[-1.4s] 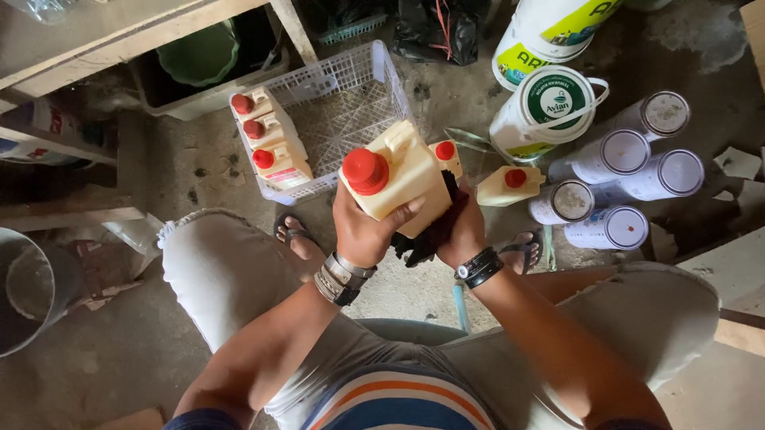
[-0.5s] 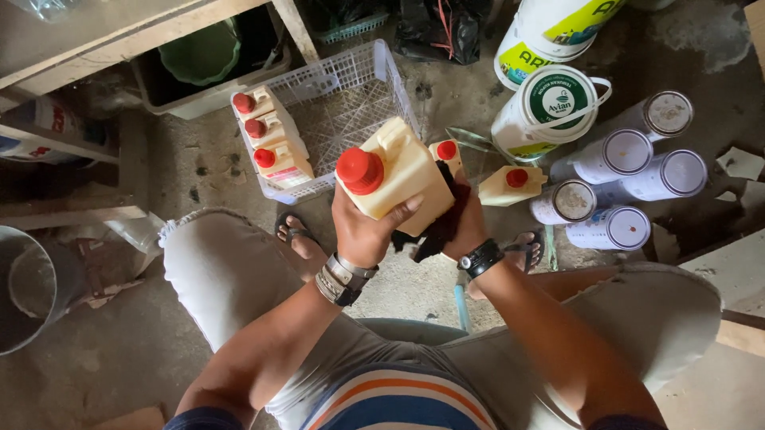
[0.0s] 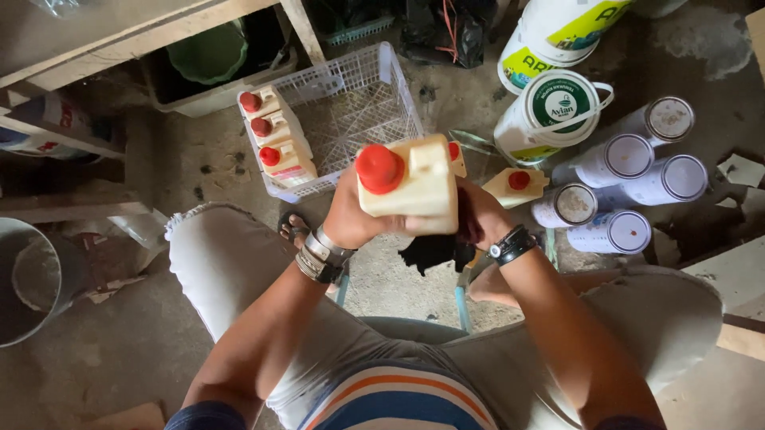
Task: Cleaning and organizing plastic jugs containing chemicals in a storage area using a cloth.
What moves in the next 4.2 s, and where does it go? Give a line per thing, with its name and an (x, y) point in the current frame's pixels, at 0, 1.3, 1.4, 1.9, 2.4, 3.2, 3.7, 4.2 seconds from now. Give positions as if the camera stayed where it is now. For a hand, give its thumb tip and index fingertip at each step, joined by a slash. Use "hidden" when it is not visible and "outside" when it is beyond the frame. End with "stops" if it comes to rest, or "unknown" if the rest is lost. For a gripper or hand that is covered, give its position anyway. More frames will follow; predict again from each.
cream HCL jug with red cap: (409, 185) (422, 193) (426, 198) (420, 175) (408, 175) (432, 197) (406, 174) (388, 160)
black and maroon cloth: (438, 250) (457, 236) (458, 241) (463, 215) (458, 218) (476, 161) (457, 188) (433, 204)
left hand: (419, 222)/(407, 161) (445, 248)/(416, 150) (440, 255)/(418, 149) (449, 221)/(411, 146) (425, 210)/(397, 148) (447, 226)/(427, 169) (419, 194)/(390, 148) (405, 173)/(378, 141)
right hand: (437, 170)/(422, 180) (456, 167)/(428, 168) (461, 165)/(431, 165) (475, 158)/(439, 160) (458, 163)/(436, 163) (499, 151)/(484, 111) (463, 185)/(473, 149) (414, 231)/(424, 195)

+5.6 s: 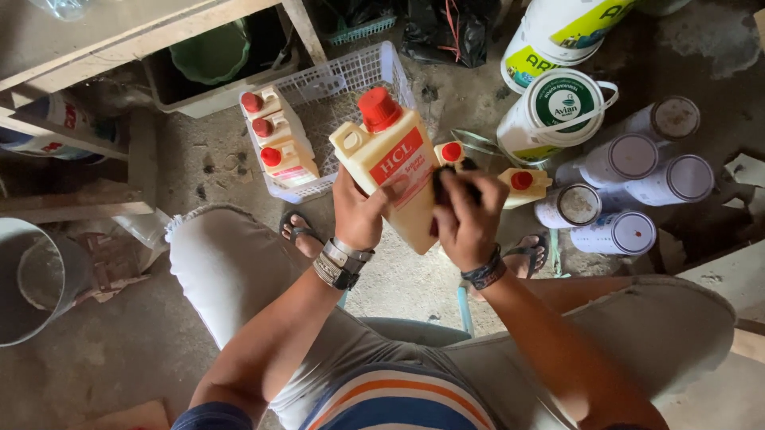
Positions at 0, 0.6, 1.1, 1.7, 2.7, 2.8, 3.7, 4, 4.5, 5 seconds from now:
cream HCL jug with red cap: (392, 167) (395, 170) (398, 171) (414, 182) (417, 181) (417, 181) (419, 192) (417, 192) (422, 192) (433, 204)
black and maroon cloth: (452, 188) (449, 181) (445, 176) (457, 166) (431, 191) (431, 188) (460, 182) (444, 190) (442, 202) (499, 177)
left hand: (408, 178)/(383, 144) (415, 179)/(390, 146) (414, 181)/(389, 148) (421, 194)/(397, 156) (436, 213)/(414, 177) (439, 208)/(418, 175) (447, 219)/(416, 170) (440, 216)/(415, 183) (449, 222)/(427, 177) (446, 223)/(424, 175)
right hand: (437, 205)/(446, 177) (435, 199)/(442, 167) (429, 202)/(437, 163) (453, 180)/(457, 146) (424, 207)/(400, 187) (432, 203)/(406, 185) (454, 199)/(434, 185) (432, 211)/(419, 190) (439, 222)/(416, 211) (493, 191)/(468, 181)

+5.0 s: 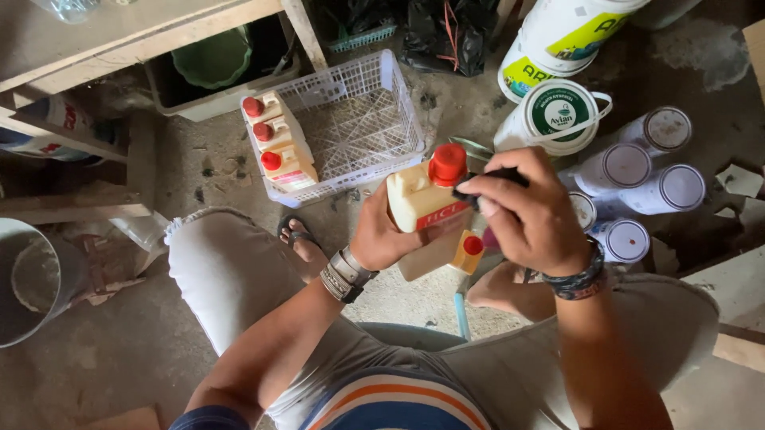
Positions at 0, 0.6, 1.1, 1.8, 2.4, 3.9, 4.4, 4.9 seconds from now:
cream HCL jug with red cap: (432, 209) (435, 221) (430, 227) (405, 200) (422, 210) (416, 194) (426, 184) (424, 194)
black and maroon cloth: (496, 184) (498, 201) (483, 216) (455, 215) (466, 188) (453, 248) (439, 257) (442, 256)
left hand: (444, 228)/(423, 181) (436, 246)/(430, 188) (427, 252)/(429, 198) (411, 205)/(405, 172) (428, 224)/(416, 178) (429, 235)/(396, 127) (449, 250)/(386, 146) (441, 229)/(424, 156)
right hand: (490, 197)/(466, 187) (507, 179)/(489, 171) (493, 189)/(472, 179) (466, 194)/(458, 167) (485, 176)/(484, 140) (443, 171)/(417, 182) (444, 177)/(425, 188) (454, 194)/(437, 206)

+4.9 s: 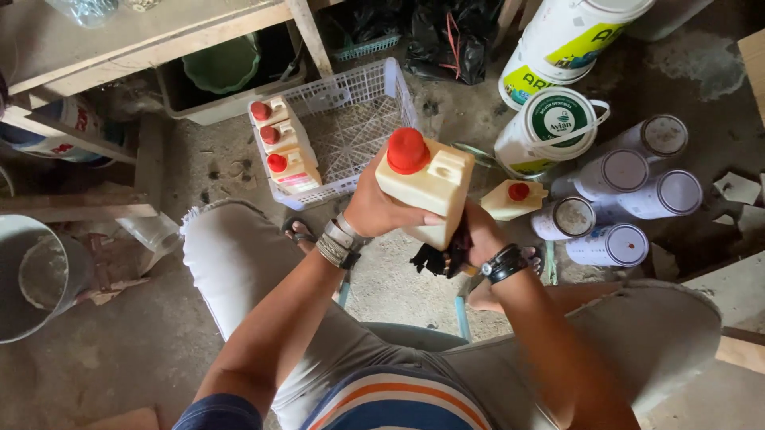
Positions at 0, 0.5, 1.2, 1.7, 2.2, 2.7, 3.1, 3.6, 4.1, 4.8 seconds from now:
cream HCL jug with red cap: (424, 188) (413, 174) (428, 187) (405, 170) (405, 177) (448, 185) (439, 189) (435, 181) (430, 178) (432, 187)
black and maroon cloth: (442, 254) (452, 213) (478, 165) (455, 189) (444, 215) (457, 240) (453, 255) (459, 254) (463, 236) (454, 256)
left hand: (441, 222)/(425, 151) (448, 195)/(398, 140) (444, 208)/(404, 156) (414, 180)/(372, 144) (420, 187)/(366, 152) (446, 254)/(436, 139) (461, 238)/(435, 144) (471, 219)/(409, 144) (460, 214)/(399, 146) (461, 218)/(402, 157)
right hand: (454, 193)/(437, 205) (472, 193)/(478, 173) (468, 179)/(499, 139) (439, 209)/(480, 178) (457, 189)/(459, 171) (467, 173)/(450, 173) (448, 176)/(428, 182) (450, 217)/(457, 207) (462, 242)/(463, 218) (479, 174)/(472, 166)

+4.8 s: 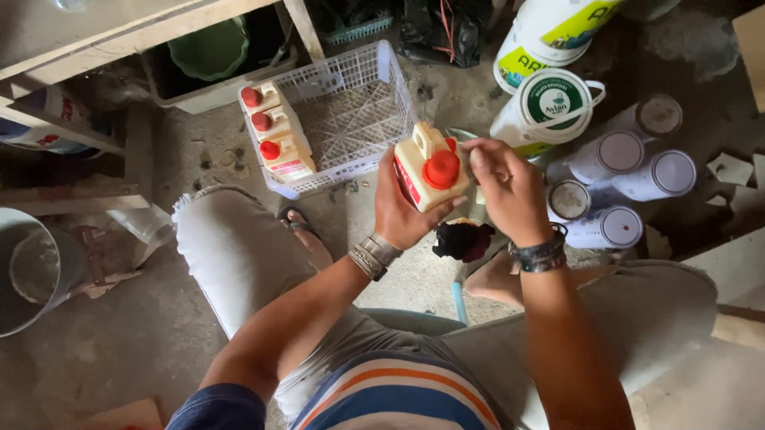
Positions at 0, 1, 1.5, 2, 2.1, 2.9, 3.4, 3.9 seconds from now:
cream HCL jug with red cap: (429, 171) (364, 135) (342, 118) (321, 116) (316, 117) (313, 142) (316, 149) (315, 149)
left hand: (459, 202)/(399, 141) (401, 156)/(338, 115) (364, 141)/(327, 105) (327, 140)/(313, 96) (321, 141)/(311, 98) (311, 164)/(301, 129) (312, 172)/(304, 142) (310, 170)/(304, 141)
right hand: (477, 157)/(469, 149) (367, 127)/(377, 115) (351, 96)/(358, 89) (336, 108)/(328, 93) (333, 111)/(326, 98) (328, 144)/(323, 134) (329, 152)/(324, 142) (327, 150)/(321, 141)

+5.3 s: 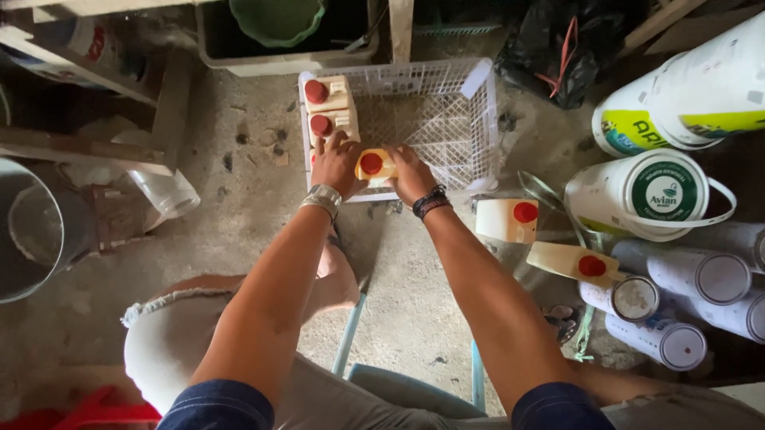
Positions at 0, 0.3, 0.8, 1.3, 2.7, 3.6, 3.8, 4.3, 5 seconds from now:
black and maroon cloth: hidden hidden hidden hidden (523, 324) (664, 328) (675, 331) (744, 332) (724, 311)
left hand: (363, 184)/(363, 152) (364, 184)/(364, 152) (363, 184)/(365, 146) (362, 181)/(353, 137) (506, 310)/(507, 281) (532, 345)/(511, 327) (540, 341)/(518, 326) (568, 291)/(558, 277) (568, 272)/(583, 240)
right hand: (386, 182)/(384, 147) (389, 182)/(383, 147) (390, 183)/(386, 142) (405, 184)/(413, 136) (513, 323)/(517, 298) (647, 317)/(661, 287) (659, 317)/(673, 288) (727, 319)/(750, 306) (704, 307)/(719, 293)

